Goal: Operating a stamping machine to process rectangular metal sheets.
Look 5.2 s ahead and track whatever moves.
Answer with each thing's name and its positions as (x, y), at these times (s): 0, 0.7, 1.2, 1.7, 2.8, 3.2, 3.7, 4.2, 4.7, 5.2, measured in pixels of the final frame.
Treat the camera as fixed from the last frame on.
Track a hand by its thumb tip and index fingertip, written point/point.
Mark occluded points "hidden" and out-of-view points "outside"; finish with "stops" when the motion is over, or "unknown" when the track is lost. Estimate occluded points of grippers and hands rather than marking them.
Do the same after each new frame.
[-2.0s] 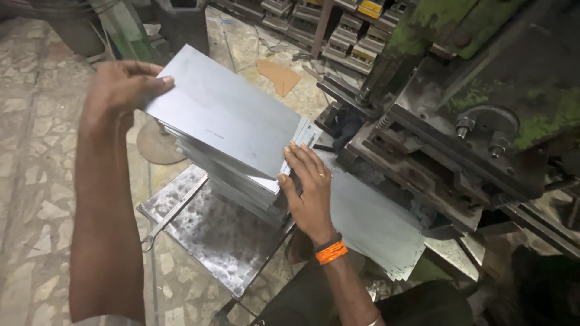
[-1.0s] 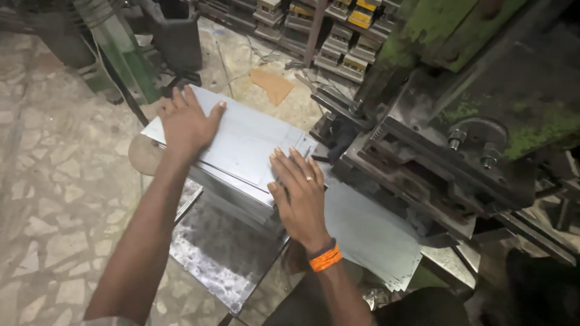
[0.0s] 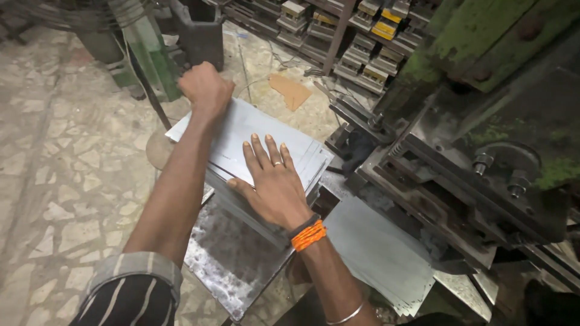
rectangular grey metal sheet: (251, 142) (254, 142) (255, 128) (385, 240) (437, 201) (439, 195) (442, 199) (434, 197) (417, 191) (375, 245)
left hand: (222, 82)/(211, 83) (216, 79)/(212, 81) (223, 63)/(217, 54) (345, 221)/(340, 207) (374, 213)/(386, 219) (374, 254)/(382, 258) (368, 242)/(375, 245) (368, 236)/(376, 239) (387, 221)/(393, 225) (203, 101)/(173, 118)
right hand: (229, 180)/(246, 144) (233, 182)/(248, 144) (286, 173)/(308, 142) (405, 271)/(409, 287) (437, 209)/(434, 211) (441, 209)/(435, 206) (438, 207)/(428, 212) (434, 207)/(426, 210) (421, 199)/(416, 199) (375, 270)/(363, 290)

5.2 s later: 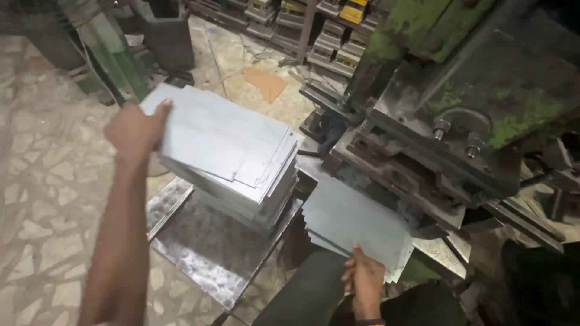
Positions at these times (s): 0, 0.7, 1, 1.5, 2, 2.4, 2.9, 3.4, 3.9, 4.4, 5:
rectangular grey metal sheet: (355, 222) (368, 231) (368, 231) (368, 231) (368, 231) (368, 231) (368, 231) hidden hidden hidden hidden
rectangular grey metal sheet: (207, 134) (379, 203) (409, 189) (403, 169) (417, 167) (418, 166) (405, 172) (371, 215) (367, 227) stops
rectangular grey metal sheet: hidden (202, 139) (202, 139) (202, 139) (202, 139) (202, 139) (202, 139) (202, 139) (242, 159) (295, 180) (237, 134)
left hand: (168, 104)/(140, 124) (331, 193)/(336, 192) (348, 174)/(353, 182) (357, 214)/(362, 215) (362, 216)/(366, 218) (355, 210)/(360, 210) (354, 218)/(359, 221) (297, 112)/(291, 90) (305, 140)/(275, 110) (262, 163)/(242, 136) (200, 69)/(151, 25)
right hand: (357, 245)/(348, 266) (385, 239)/(384, 248) (403, 206)/(400, 212) (401, 170)/(391, 171) (407, 174)/(399, 182) (405, 175)/(397, 181) (403, 175)/(404, 180) (364, 242)/(353, 265) (300, 189)/(296, 193) (344, 218)/(340, 212) (301, 198)/(301, 211)

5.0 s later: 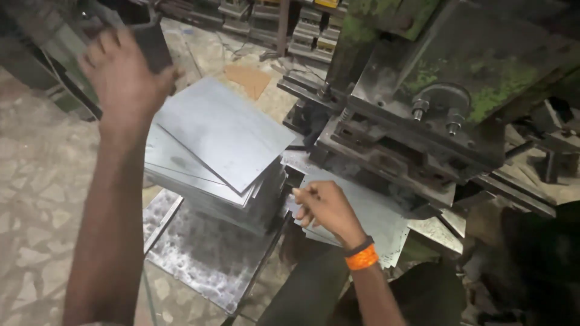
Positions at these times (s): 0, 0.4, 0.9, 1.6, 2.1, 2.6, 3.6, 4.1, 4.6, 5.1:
rectangular grey metal sheet: (225, 133) (245, 162) (246, 158) (322, 186) (387, 198) (410, 156) (410, 152) (406, 151) (399, 151) (365, 218)
left hand: (180, 69)/(122, 28) (287, 158)/(258, 119) (232, 134)/(205, 118) (287, 189)/(254, 149) (345, 195)/(334, 181) (341, 199)/(353, 204) (358, 226)/(364, 226) (358, 221)/(364, 221) (373, 217)/(376, 216) (276, 152)/(240, 127)
right hand: (297, 193)/(299, 206) (310, 209)/(295, 204) (292, 185)/(291, 189) (376, 222)/(377, 194) (400, 228)/(404, 226) (395, 155)/(389, 162) (404, 161)/(393, 166) (400, 162)/(390, 169) (399, 163)/(398, 157) (342, 215)/(330, 234)

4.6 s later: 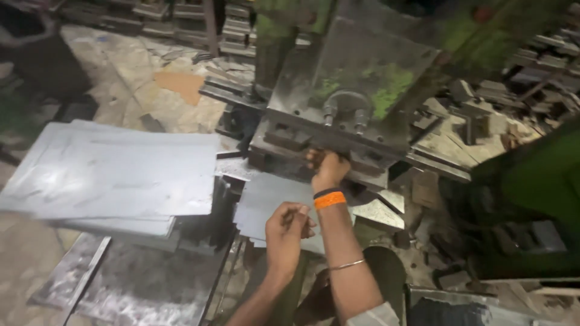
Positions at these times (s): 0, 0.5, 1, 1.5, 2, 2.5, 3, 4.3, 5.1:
rectangular grey metal sheet: (324, 143) (293, 215) (300, 230) (300, 230) (300, 230) (300, 230) (300, 230) (300, 230) hidden
rectangular grey metal sheet: (122, 172) (138, 172) (281, 194) (312, 164) (324, 175) (328, 144) (330, 138) (307, 185) (297, 240)
rectangular grey metal sheet: hidden hidden (113, 173) (113, 173) (113, 173) (113, 173) (113, 173) (113, 173) (236, 200)
left hand: (303, 212)/(307, 210) (192, 166)/(151, 146) (239, 201)/(228, 176) (272, 156)/(276, 157) (278, 164)/(277, 162) (277, 181)/(291, 184) (294, 192)/(302, 194) (129, 102)/(117, 80) (169, 202)/(157, 176)
right hand: (329, 154)/(327, 148) (275, 215)/(266, 236) (340, 211)/(347, 208) (331, 178)/(333, 184) (331, 194)/(329, 208) (329, 150)/(323, 150) (327, 147)/(322, 153) (304, 202)/(302, 210) (308, 217)/(306, 219)

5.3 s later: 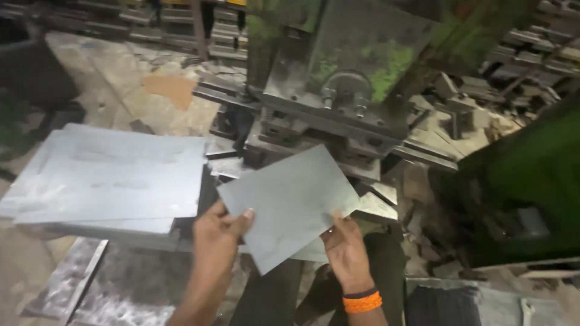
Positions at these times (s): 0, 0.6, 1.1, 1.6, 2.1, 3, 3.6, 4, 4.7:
rectangular grey metal sheet: (290, 206) (336, 147) (338, 144) (329, 143) (321, 145) (303, 226) stops
rectangular grey metal sheet: (113, 177) (113, 177) (113, 177) (113, 177) (113, 177) (188, 191) (275, 192) (332, 176) (327, 175)
left hand: (247, 215)/(239, 197) (281, 197)/(299, 201) (296, 211)/(305, 210) (296, 208)/(305, 210) (301, 207)/(309, 209) (250, 195)/(209, 165) (240, 212)/(232, 190) (300, 174)/(281, 170) (265, 209)/(287, 210)
right hand: (336, 219)/(340, 224) (338, 156)/(329, 156) (342, 149)/(333, 157) (332, 153)/(325, 156) (328, 150)/(319, 158) (247, 225)/(235, 217) (344, 209)/(339, 210) (341, 202)/(348, 211) (334, 199)/(332, 206)

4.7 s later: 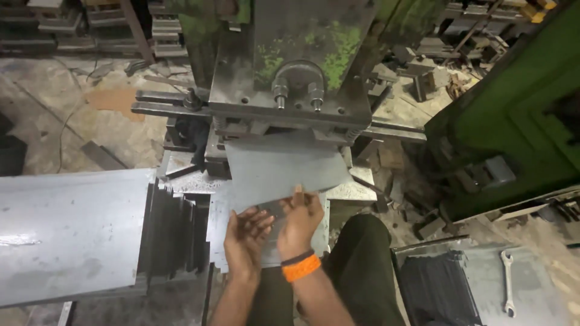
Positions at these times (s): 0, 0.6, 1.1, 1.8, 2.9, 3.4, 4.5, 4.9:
rectangular grey metal sheet: (285, 168) (289, 134) (286, 134) (279, 140) (257, 230) stops
rectangular grey metal sheet: (62, 234) (62, 234) (62, 234) (62, 234) (53, 243) (198, 190) (281, 160) (279, 134)
left hand: (230, 215)/(254, 211) (239, 221)/(266, 215) (249, 220)/(271, 216) (233, 222)/(268, 218) (162, 206)/(111, 179) (132, 230)/(122, 206) (253, 269)/(250, 247) (262, 268)/(265, 252)
right hand: (299, 189)/(298, 197) (293, 134)/(285, 142) (291, 143)/(284, 153) (284, 150)/(277, 158) (213, 246)/(204, 252) (264, 207)/(272, 211) (282, 176)/(278, 182) (283, 144)/(278, 141)

